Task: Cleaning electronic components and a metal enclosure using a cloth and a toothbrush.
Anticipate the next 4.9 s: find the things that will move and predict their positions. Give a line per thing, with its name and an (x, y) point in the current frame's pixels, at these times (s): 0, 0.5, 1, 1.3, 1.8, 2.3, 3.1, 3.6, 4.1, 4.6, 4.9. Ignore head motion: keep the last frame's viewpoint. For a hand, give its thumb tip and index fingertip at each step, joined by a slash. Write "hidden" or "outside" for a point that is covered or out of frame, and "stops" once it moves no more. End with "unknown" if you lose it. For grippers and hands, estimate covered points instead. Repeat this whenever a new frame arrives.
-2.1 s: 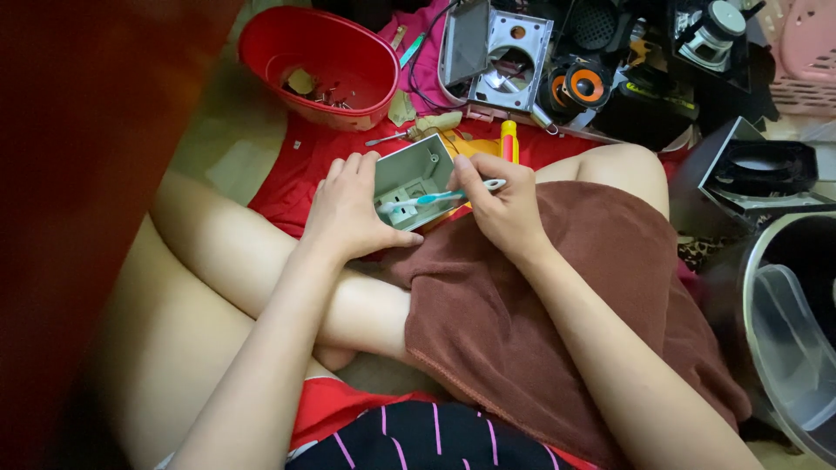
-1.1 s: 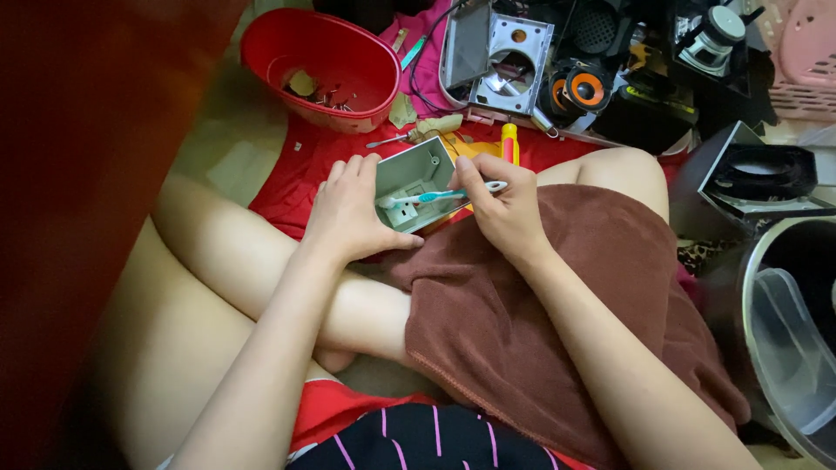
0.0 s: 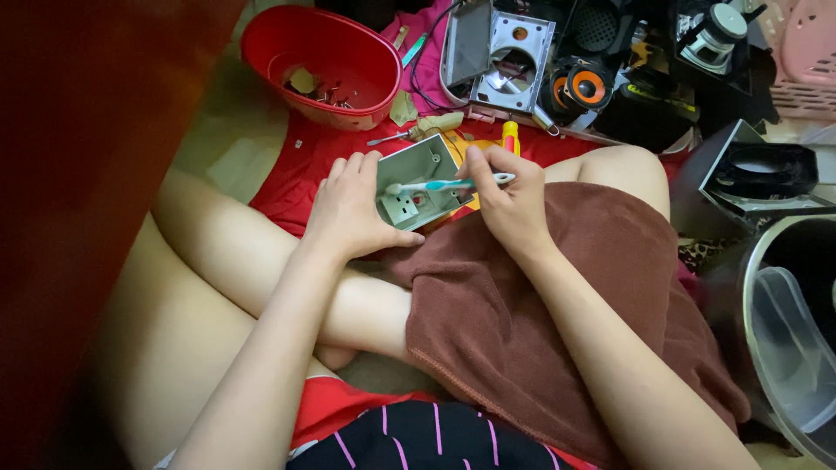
white and teal toothbrush: (449, 184) (448, 184) (454, 180) (445, 185) (442, 179) (451, 175) (453, 172) (456, 172) (461, 172) (457, 175) (452, 180)
right hand: (472, 148)/(457, 178) (467, 150)/(457, 177) (473, 147)/(463, 172) (453, 162)/(452, 179) (454, 166)/(454, 166) (461, 159)/(460, 163) (464, 156)/(463, 160) (467, 156)/(464, 159) (468, 156)/(465, 157) (449, 169)/(445, 163) (446, 172)/(437, 167)

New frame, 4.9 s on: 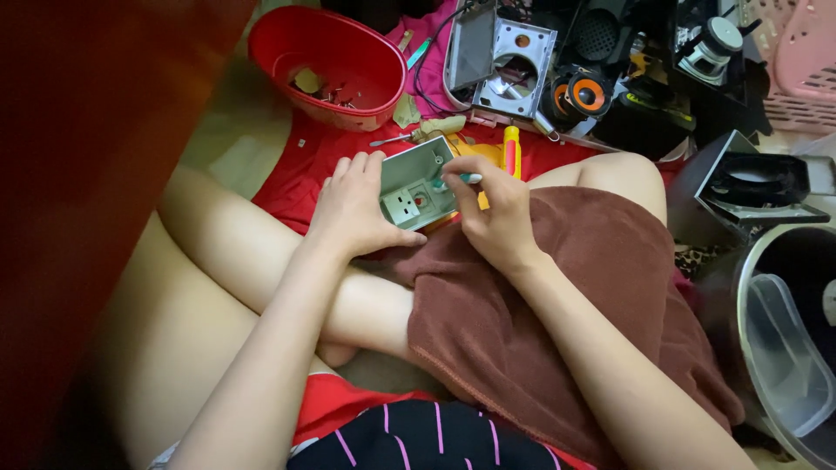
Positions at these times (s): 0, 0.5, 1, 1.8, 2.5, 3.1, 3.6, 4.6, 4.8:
right hand: (450, 172)/(441, 167) (452, 164)/(453, 164) (461, 154)/(452, 162) (464, 156)/(457, 165) (468, 155)/(465, 159) (463, 159)/(456, 167) (463, 160)/(455, 169) stops

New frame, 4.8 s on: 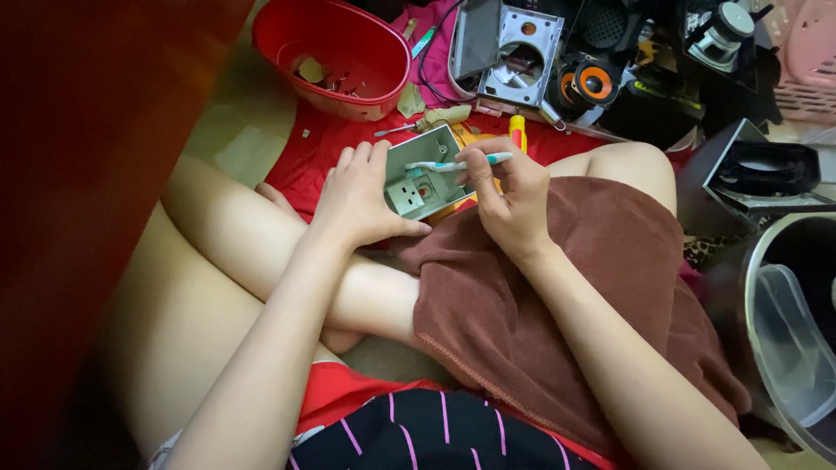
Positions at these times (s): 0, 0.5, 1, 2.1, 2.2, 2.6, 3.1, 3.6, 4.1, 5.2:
white and teal toothbrush: (457, 164) (455, 181) (451, 167) (435, 187) (433, 187) (437, 173) (433, 177) (441, 173) (432, 181) (452, 177)
right hand: (474, 151)/(460, 154) (470, 156)/(459, 165) (468, 147)/(454, 155) (447, 163)/(435, 173) (444, 166)/(433, 170) (456, 155)/(449, 159) (448, 161)/(443, 165) (462, 152)/(457, 158) (450, 160)/(445, 167) (478, 148)/(470, 166)

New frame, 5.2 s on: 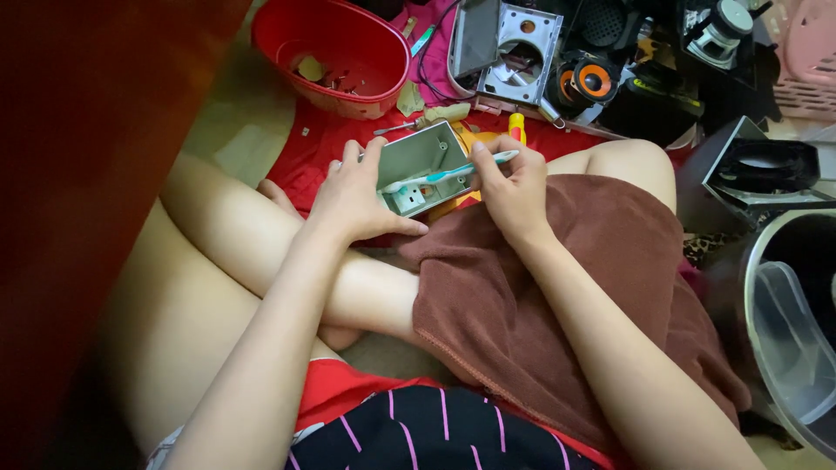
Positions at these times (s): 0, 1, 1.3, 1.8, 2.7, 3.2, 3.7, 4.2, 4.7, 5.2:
white and teal toothbrush: (451, 174) (445, 171) (468, 162) (427, 184) (469, 162) (432, 175) (475, 159) (435, 174) (470, 154) (486, 147)
right hand: (477, 144)/(469, 162) (468, 149)/(462, 156) (495, 138)/(486, 151) (437, 171)/(434, 168) (496, 137)/(490, 151) (448, 161)/(449, 161) (497, 133)/(491, 146) (452, 161)/(450, 159) (497, 133)/(499, 132) (515, 124)/(518, 134)

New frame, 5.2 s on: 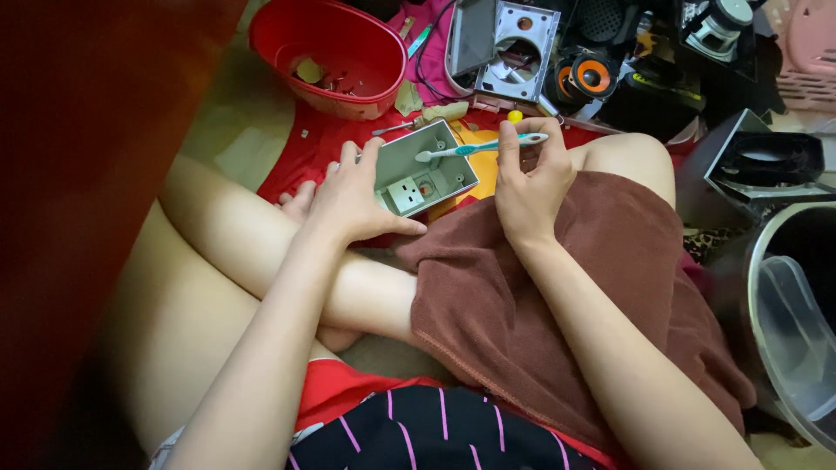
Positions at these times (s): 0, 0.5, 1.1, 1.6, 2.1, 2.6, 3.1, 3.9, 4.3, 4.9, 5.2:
white and teal toothbrush: (481, 146) (432, 172) (467, 154) (422, 177) (464, 158) (434, 180) (465, 168) (446, 192) (476, 178) (451, 189) (478, 177)
right hand: (509, 122)/(513, 132) (444, 160)/(446, 156) (480, 136)/(478, 139) (431, 171)/(429, 165) (480, 136)/(480, 140) (446, 160)/(446, 167) (481, 136)/(476, 157) (437, 164)/(443, 192) (485, 132)/(470, 180) (441, 153)/(444, 190) (485, 126)/(470, 176)

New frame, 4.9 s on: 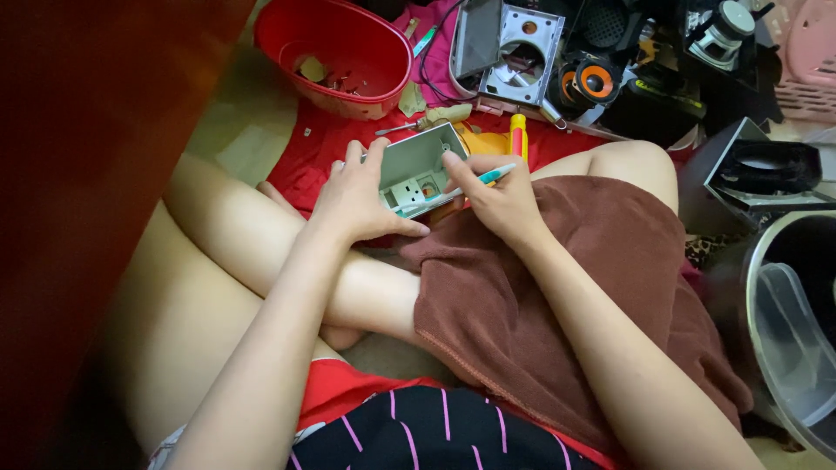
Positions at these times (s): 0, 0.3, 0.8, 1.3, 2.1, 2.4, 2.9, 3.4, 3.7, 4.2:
white and teal toothbrush: (456, 192) (483, 180) (463, 191) (492, 178) (479, 184) (483, 183) (463, 191) (478, 183) (462, 192) (492, 179)
right hand: (447, 155)/(449, 193) (491, 131)/(475, 179) (449, 156)/(452, 192) (505, 125)/(485, 175) (488, 132)/(474, 181) (491, 130)/(475, 180) (447, 160)/(451, 192) (486, 134)/(473, 181) (446, 159)/(452, 194) (504, 127)/(486, 174)

